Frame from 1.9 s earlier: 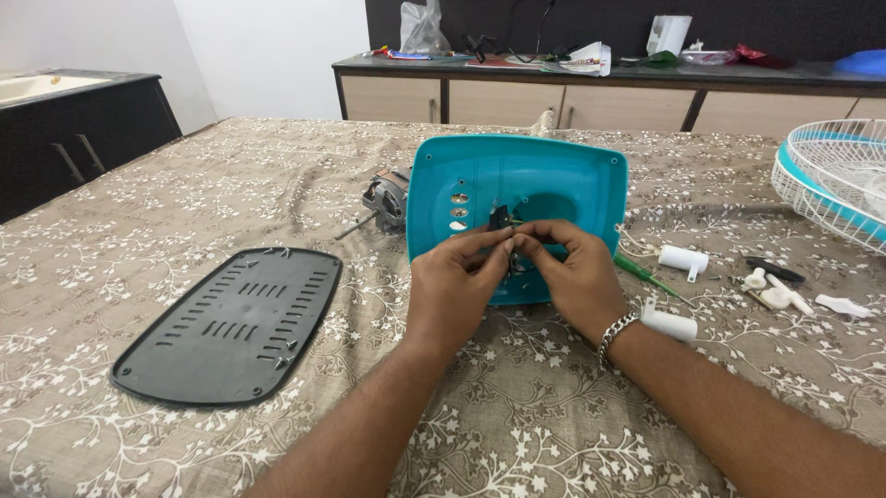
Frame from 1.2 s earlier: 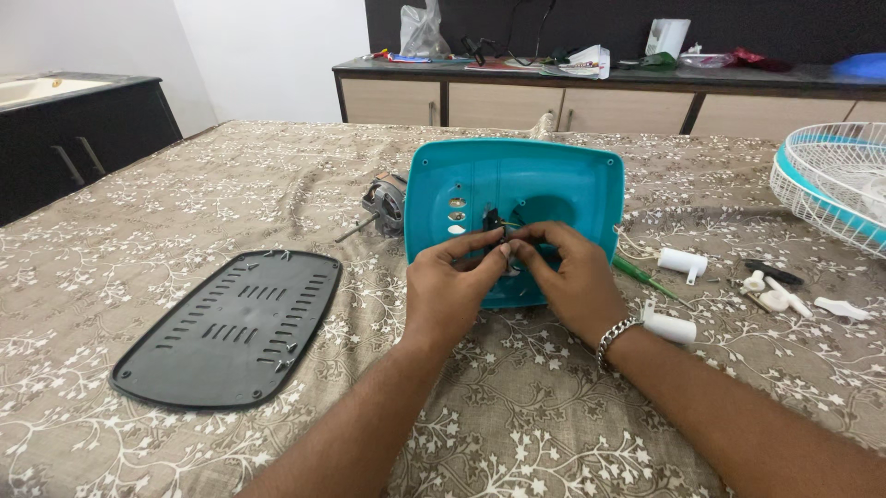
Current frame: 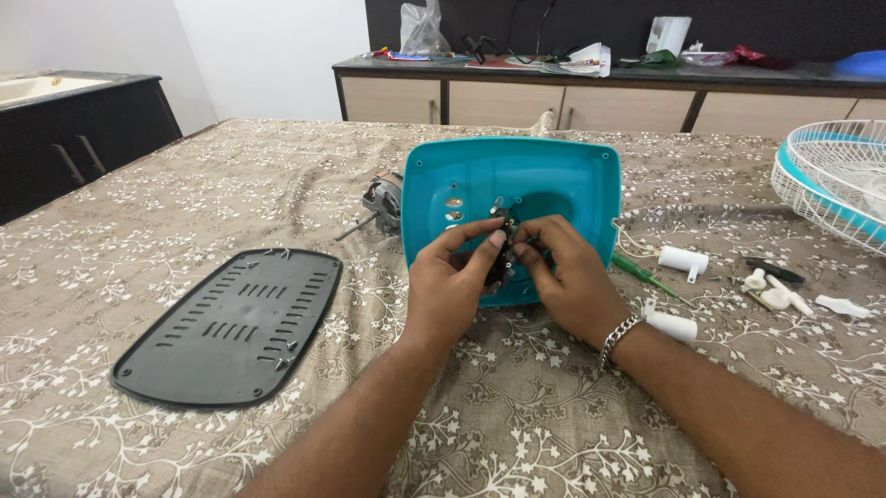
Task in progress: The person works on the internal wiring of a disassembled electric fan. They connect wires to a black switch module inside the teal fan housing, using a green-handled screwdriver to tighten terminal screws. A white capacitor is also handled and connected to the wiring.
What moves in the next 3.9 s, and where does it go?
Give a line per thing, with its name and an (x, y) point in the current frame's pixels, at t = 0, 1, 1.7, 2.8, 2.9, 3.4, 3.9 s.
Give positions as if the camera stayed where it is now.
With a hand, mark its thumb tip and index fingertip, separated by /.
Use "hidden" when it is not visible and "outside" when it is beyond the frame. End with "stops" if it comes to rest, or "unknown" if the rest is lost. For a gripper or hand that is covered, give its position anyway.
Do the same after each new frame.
right hand: (522, 250)/(523, 238) (512, 254)/(506, 248) (510, 249)/(505, 255) stops

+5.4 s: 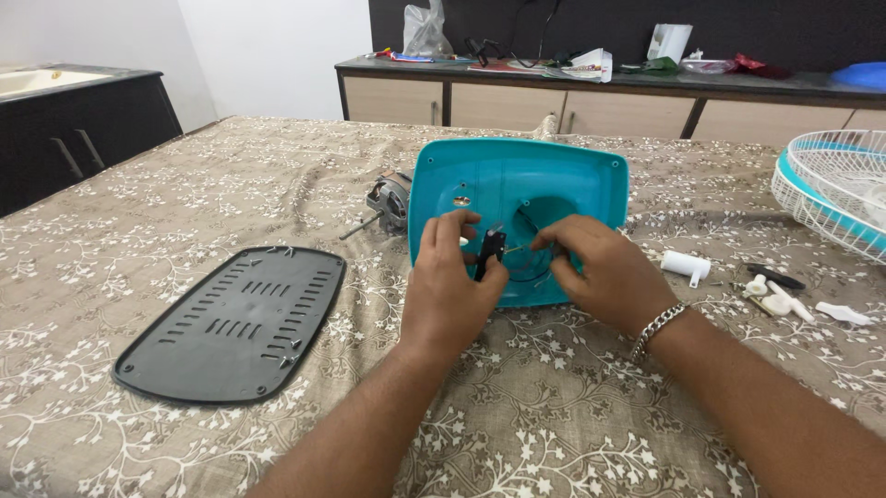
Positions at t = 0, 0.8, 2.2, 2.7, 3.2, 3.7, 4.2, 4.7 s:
black switch module: (490, 255) (488, 270) (491, 284) (494, 290) (497, 297) stops
thin colored fan wires: (527, 245) (528, 251) (529, 262) (531, 262) (540, 275) (539, 252) (530, 245) (527, 249)
left hand: (495, 262)/(474, 216) (496, 277)/(503, 249) (487, 255)/(477, 234) (496, 256)/(488, 237) (497, 255)/(489, 235) (530, 261)/(516, 249) (516, 251)/(515, 239) (507, 213)/(492, 233)
right hand: (556, 256)/(543, 243) (542, 273)/(533, 262) (527, 313)/(531, 281) (529, 318)/(530, 283) (540, 309)/(540, 281) (546, 272)/(540, 262) (537, 260)/(535, 254) (543, 258)/(544, 247)

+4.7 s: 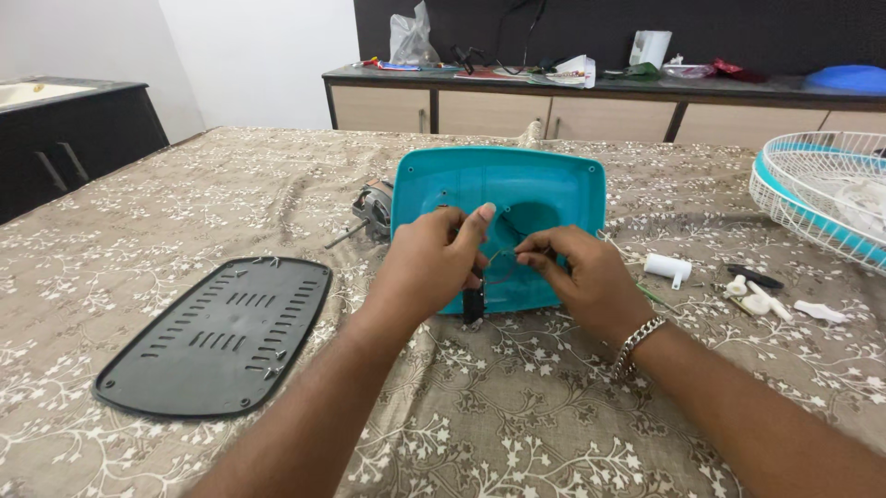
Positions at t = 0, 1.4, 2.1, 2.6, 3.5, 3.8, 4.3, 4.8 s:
left hand: (490, 218)/(477, 238) (514, 250)/(508, 264) (510, 241)/(513, 271) (514, 248)/(517, 274) (515, 246)/(517, 270) (504, 254)/(503, 252) (515, 238)/(518, 267) (510, 240)/(492, 254)

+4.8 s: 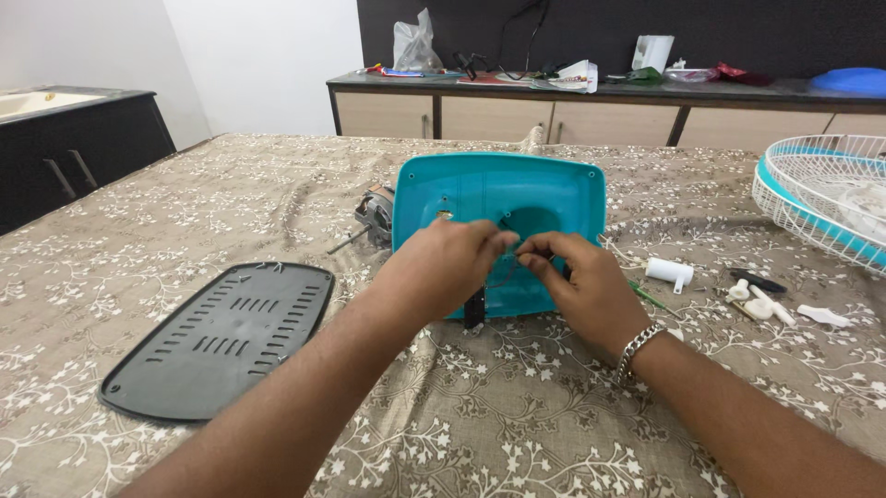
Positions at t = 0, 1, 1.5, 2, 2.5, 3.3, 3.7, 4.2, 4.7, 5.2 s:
black switch module: (475, 304) (475, 304) (475, 304) (475, 304) (475, 304) (475, 304) (470, 289) (480, 271) (496, 253) (487, 253)
left hand: (508, 243)/(491, 258) (506, 241)/(502, 279) (490, 272)/(486, 266) (513, 260)/(512, 277) (509, 250)/(495, 271) (487, 269)/(442, 242) (495, 321)/(448, 269) (509, 292)/(461, 247) (519, 283)/(491, 223) (499, 273)/(472, 233)
right hand: (529, 261)/(528, 251) (531, 266)/(528, 254) (530, 271)/(526, 254) (532, 266)/(527, 254) (533, 264)/(530, 255) (526, 270)/(529, 261) (522, 279)/(521, 269) (523, 275)/(525, 270) (530, 268)/(526, 264) (522, 278)/(517, 273)

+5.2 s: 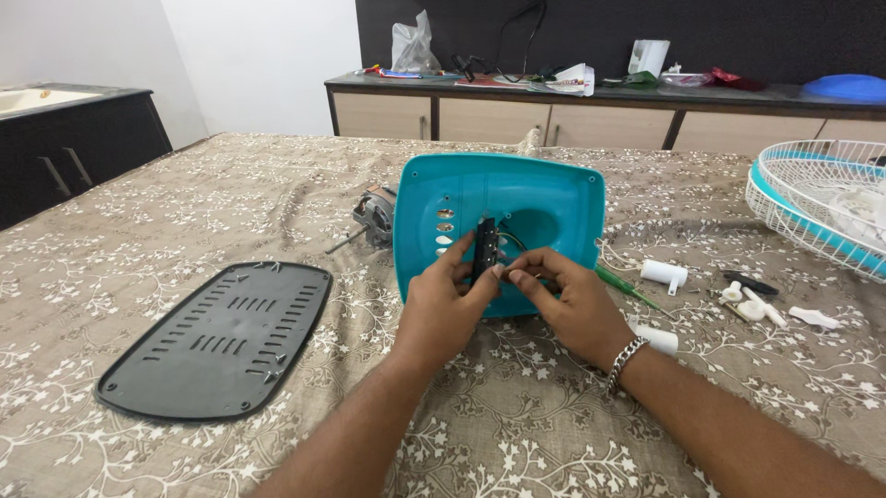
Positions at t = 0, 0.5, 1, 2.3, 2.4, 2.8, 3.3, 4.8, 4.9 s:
black switch module: (486, 252) (494, 248) (493, 248) (496, 250) stops
left hand: (497, 273)/(470, 232) (502, 274)/(491, 234) (505, 271)/(494, 233) (507, 275)/(495, 236) (506, 275)/(494, 236) (505, 276)/(495, 238) (507, 275)/(495, 235) (501, 265)/(497, 253) (500, 266)/(496, 255)

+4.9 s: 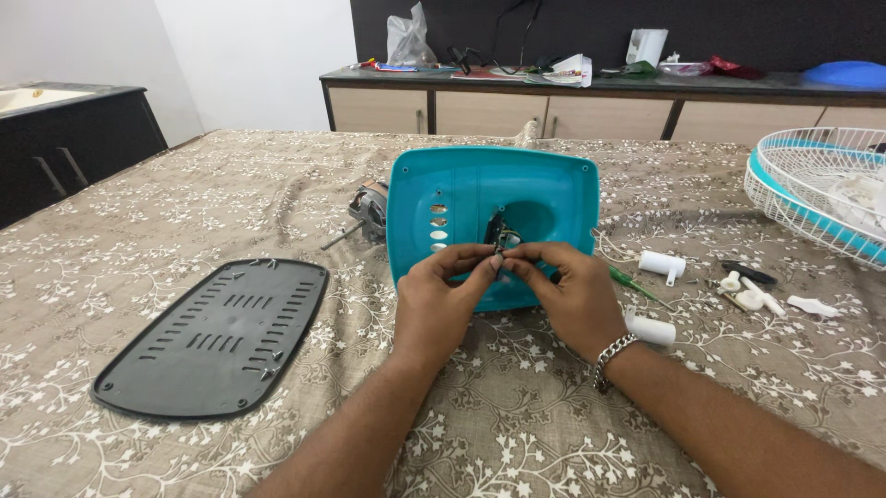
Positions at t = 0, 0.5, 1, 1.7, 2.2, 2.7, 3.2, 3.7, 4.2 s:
left hand: (494, 261)/(490, 249) (490, 257)/(486, 257) (499, 267)/(487, 255) (498, 267)/(498, 254) (498, 275)/(470, 238) (489, 271)/(487, 255) (489, 269)/(489, 254) (488, 265)/(490, 252) (488, 265)/(487, 247)

